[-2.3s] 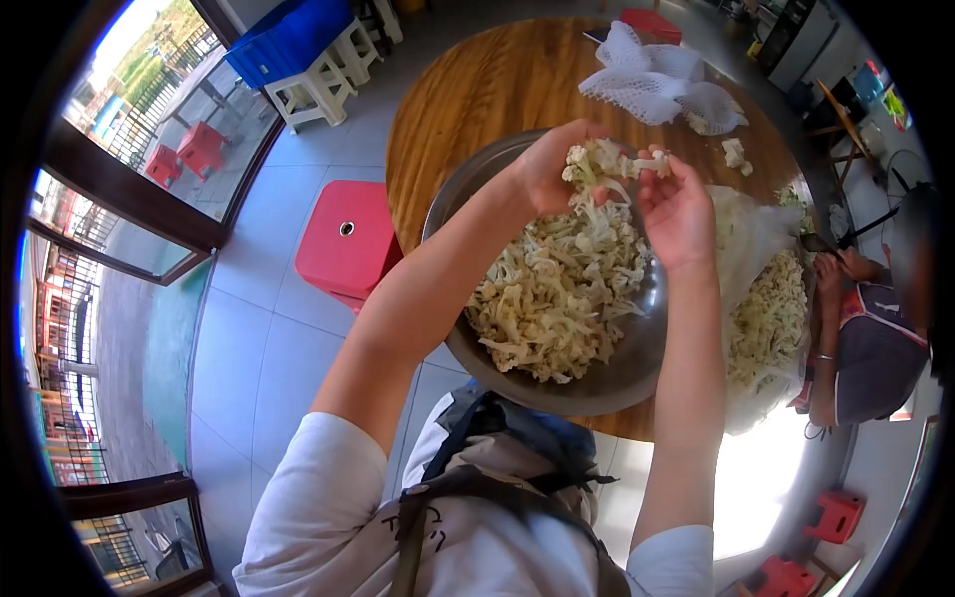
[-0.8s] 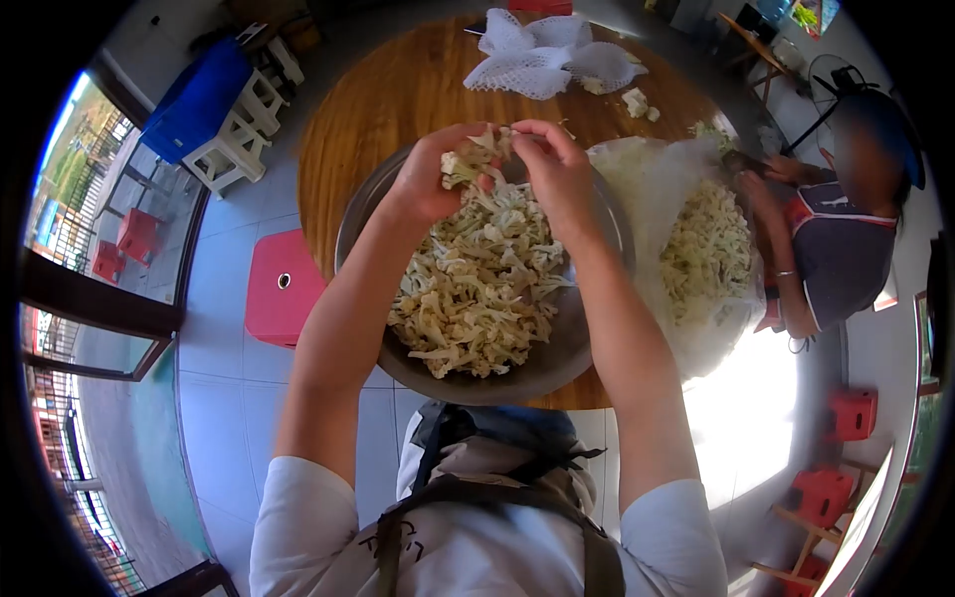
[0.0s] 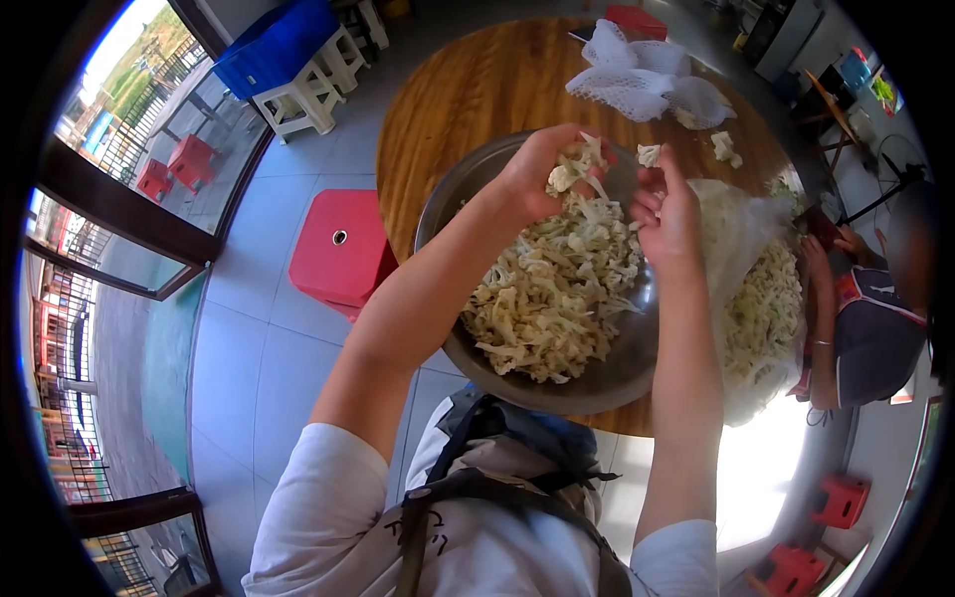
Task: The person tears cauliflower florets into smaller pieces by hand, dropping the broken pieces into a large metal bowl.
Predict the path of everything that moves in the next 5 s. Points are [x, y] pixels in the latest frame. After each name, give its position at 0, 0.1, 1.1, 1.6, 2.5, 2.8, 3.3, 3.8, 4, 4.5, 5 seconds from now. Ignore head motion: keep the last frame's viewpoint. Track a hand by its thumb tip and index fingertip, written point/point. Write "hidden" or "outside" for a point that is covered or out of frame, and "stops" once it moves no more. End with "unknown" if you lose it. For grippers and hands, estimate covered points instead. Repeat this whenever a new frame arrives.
handful of cauliflower florets: [577, 164] [577, 166] [585, 179] [579, 183] [597, 143] stops
left hand: [587, 131]/[602, 142] [585, 132]/[600, 140] [601, 144]/[611, 156] [603, 149]/[609, 153] [617, 160]/[614, 156] [612, 156]/[608, 160] [610, 167]/[604, 168] [603, 172]/[595, 178] [606, 175]/[599, 177] [618, 151]/[618, 163] [619, 158]/[613, 168]
right hand: [667, 151]/[656, 167] [666, 148]/[652, 165] [633, 155]/[624, 153] [647, 160]/[649, 154] [629, 160]/[625, 154] [627, 161]/[619, 158] [625, 168]/[620, 164] [621, 171]/[616, 156] [624, 172]/[620, 157] [638, 163]/[635, 148] [635, 162]/[632, 150]

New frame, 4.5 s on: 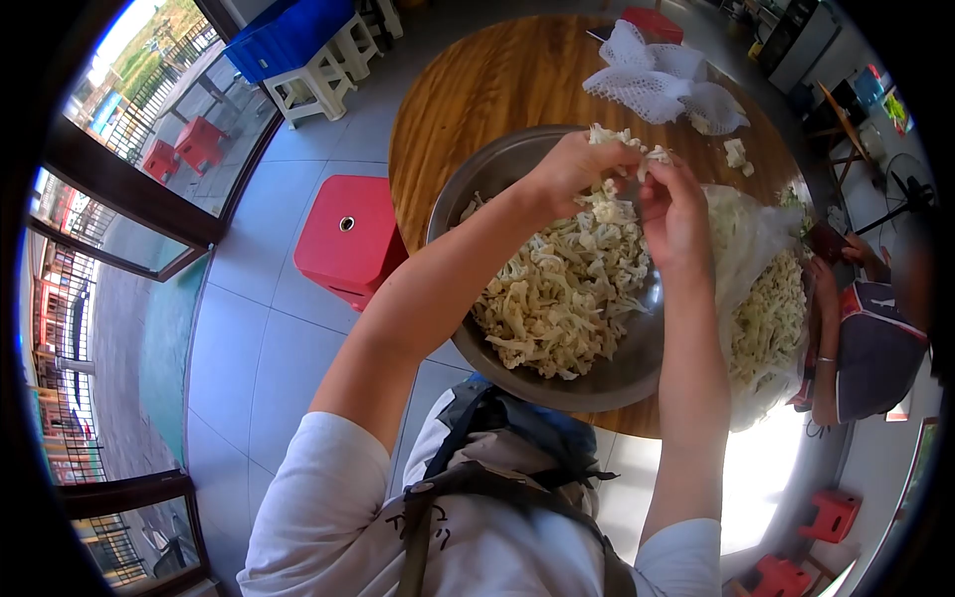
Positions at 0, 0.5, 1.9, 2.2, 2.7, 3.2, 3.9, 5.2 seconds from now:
handful of cauliflower florets: [610, 146] [613, 147] [600, 175] [595, 156] [576, 141] [569, 133] [588, 155] [602, 150]
left hand: [639, 152]/[638, 163] [639, 158]/[633, 167] [622, 140]/[621, 173] [598, 115]/[622, 139] [563, 101]/[583, 113] [557, 106]/[573, 110] [599, 132]/[611, 135] [628, 150]/[628, 150]
right hand: [657, 165]/[655, 149] [654, 164]/[651, 151] [650, 172]/[646, 172] [645, 156]/[629, 159] [617, 174]/[611, 179] [615, 181]/[624, 181] [667, 156]/[661, 153] [660, 162]/[650, 155]

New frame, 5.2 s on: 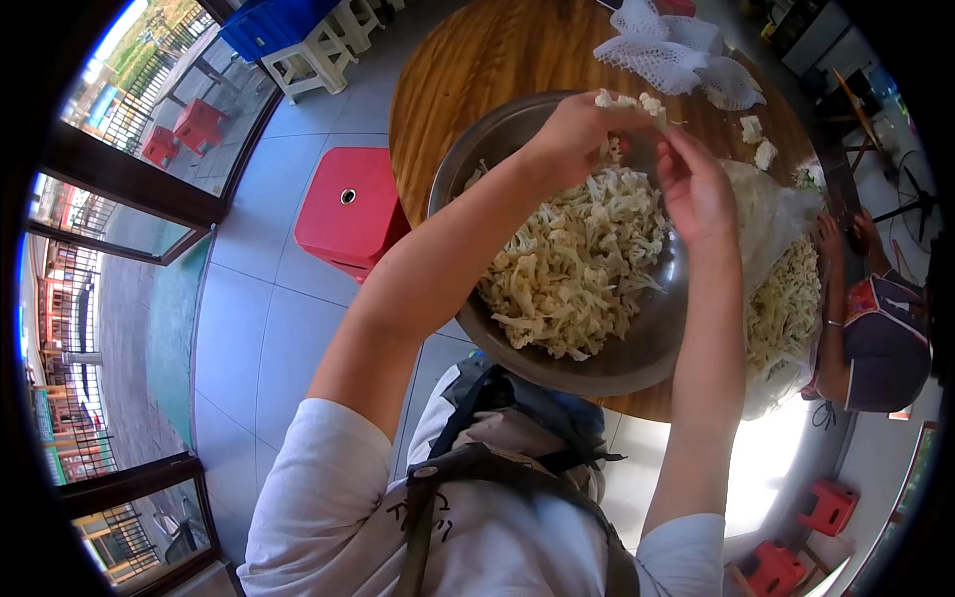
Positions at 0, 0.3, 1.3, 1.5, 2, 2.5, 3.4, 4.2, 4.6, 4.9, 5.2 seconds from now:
handful of cauliflower florets: [618, 116] [618, 111] [619, 138] [616, 136] [612, 148] [608, 149] [622, 139] [620, 131] [597, 133] [600, 143] [603, 145]
left hand: [647, 117]/[647, 118] [642, 114]/[642, 114] [643, 115]/[643, 122] [629, 105]/[628, 113] [643, 134]/[639, 147] [640, 94]/[645, 131] [632, 82]/[647, 129] [639, 115]/[644, 114] [628, 92]/[628, 97] [641, 101]/[640, 121] [627, 93]/[644, 129]
right hand: [680, 132]/[669, 125] [665, 131]/[653, 125] [659, 131]/[657, 128] [673, 126]/[673, 126] [665, 148]/[665, 140] [670, 133]/[663, 118] [648, 135]/[639, 127] [680, 138]/[674, 122] [670, 131]/[665, 131] [672, 122]/[670, 123] [679, 126]/[674, 120]

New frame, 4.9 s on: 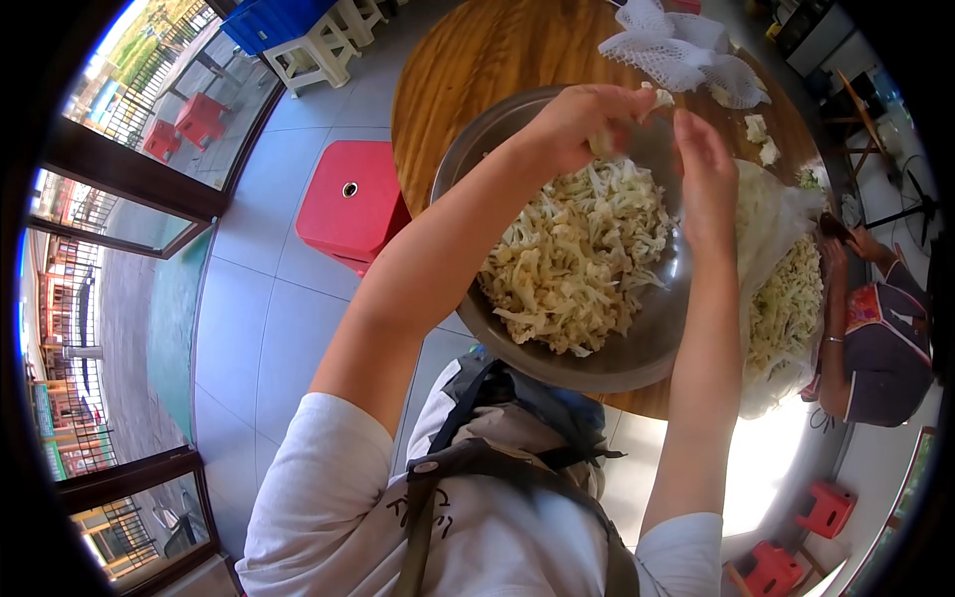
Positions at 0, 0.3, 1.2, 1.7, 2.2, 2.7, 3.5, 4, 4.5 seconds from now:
handful of cauliflower florets: [604, 137] [608, 140] [643, 130] [610, 110] [624, 138] [611, 112] [614, 121] hidden hidden
left hand: [646, 96]/[645, 116] [632, 88]/[649, 124] [650, 104]/[658, 118] [629, 83]/[641, 110] [653, 94]/[644, 134] [609, 68]/[651, 120] [601, 58]/[644, 95] [644, 94]/[649, 117] [645, 203]/[624, 199]
right hand: [678, 118]/[675, 119] [685, 122]/[679, 116] [674, 127]/[667, 112] [682, 125]/[678, 115] [671, 120]/[659, 110] [694, 118]/[687, 119] [658, 134]/[667, 121] [686, 121]/[687, 116] [684, 132]/[678, 130]

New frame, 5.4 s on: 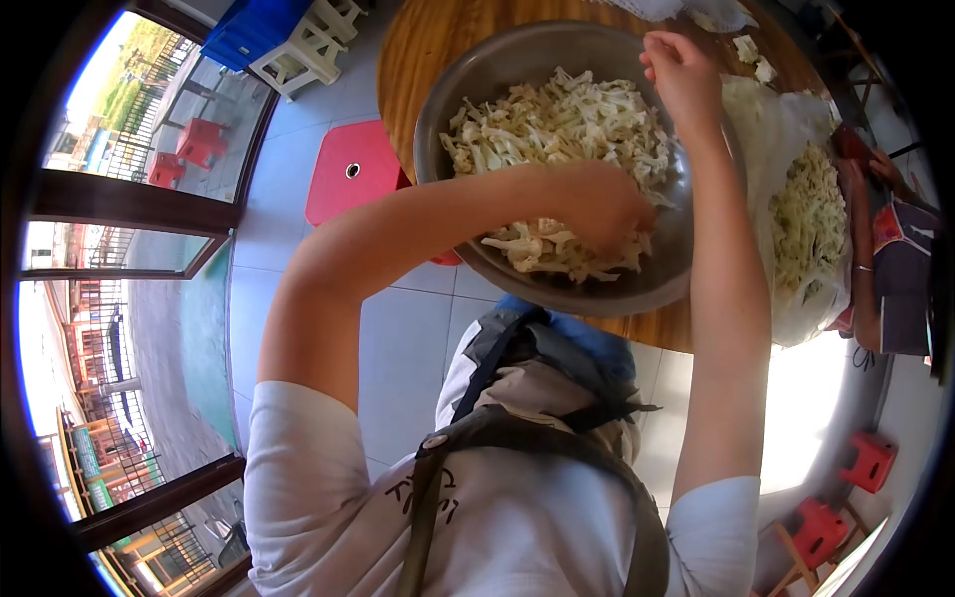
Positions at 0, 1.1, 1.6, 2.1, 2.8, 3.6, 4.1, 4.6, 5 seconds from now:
handful of cauliflower florets: hidden [568, 64] [575, 72] [571, 64] [576, 63] [564, 59] [551, 50] [561, 62] [575, 81]
left hand: [606, 254]/[639, 225] [586, 27]/[617, 34] [598, 21]/[619, 49] [572, 20]/[608, 40] [586, 22]/[607, 37] [569, 21]/[593, 32] [539, 15]/[568, 28] [573, 27]/[591, 46] [594, 30]/[614, 51]
right hand: [647, 40]/[644, 39] [624, 35]/[613, 37] [650, 28]/[646, 18] [665, 38]/[656, 20] [607, 38]/[603, 39] [610, 44]/[603, 45] [599, 33]/[608, 19] [562, 63]/[564, 45] [621, 34]/[610, 33]

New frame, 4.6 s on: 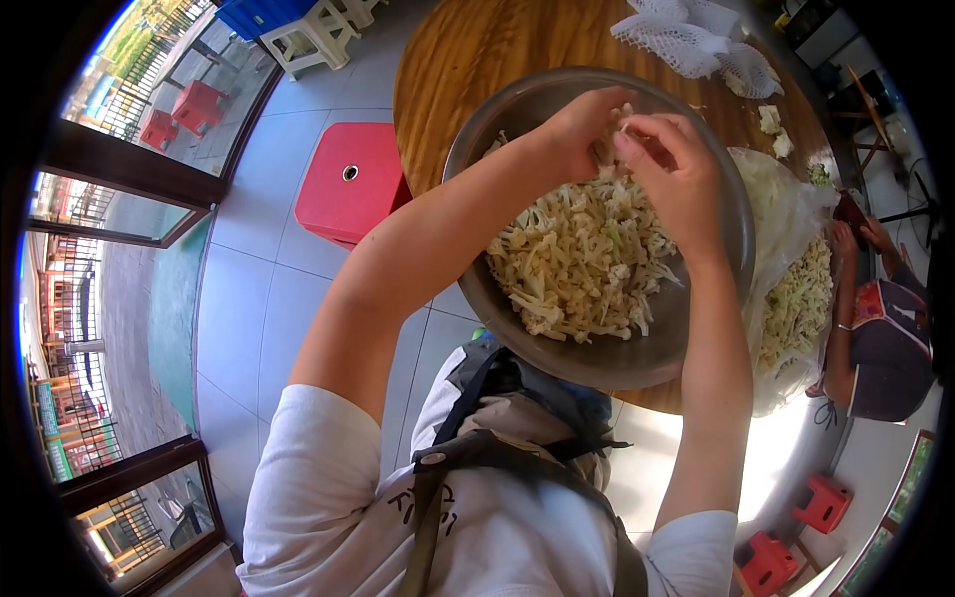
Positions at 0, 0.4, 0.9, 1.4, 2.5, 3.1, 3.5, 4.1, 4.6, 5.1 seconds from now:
handful of cauliflower florets: [615, 131] [624, 154] [620, 128] [611, 131] [629, 118] [649, 124] [605, 118] [620, 129] [614, 113] [634, 125]
left hand: [634, 94]/[644, 116] [656, 106]/[669, 132] [630, 83]/[645, 102] [632, 85]/[647, 107] [662, 114]/[660, 125] [671, 134]/[660, 139] [604, 72]/[624, 98] [643, 107]/[643, 123] [634, 78]/[630, 104] [652, 80]/[655, 117]
right hand: [622, 140]/[627, 119] [684, 120]/[671, 113] [685, 120]/[672, 105] [723, 121]/[715, 112] [687, 120]/[688, 117] [681, 119]/[677, 119] [644, 136]/[649, 99] [671, 118]/[666, 113] [692, 115]/[682, 114] [701, 112]/[690, 109]

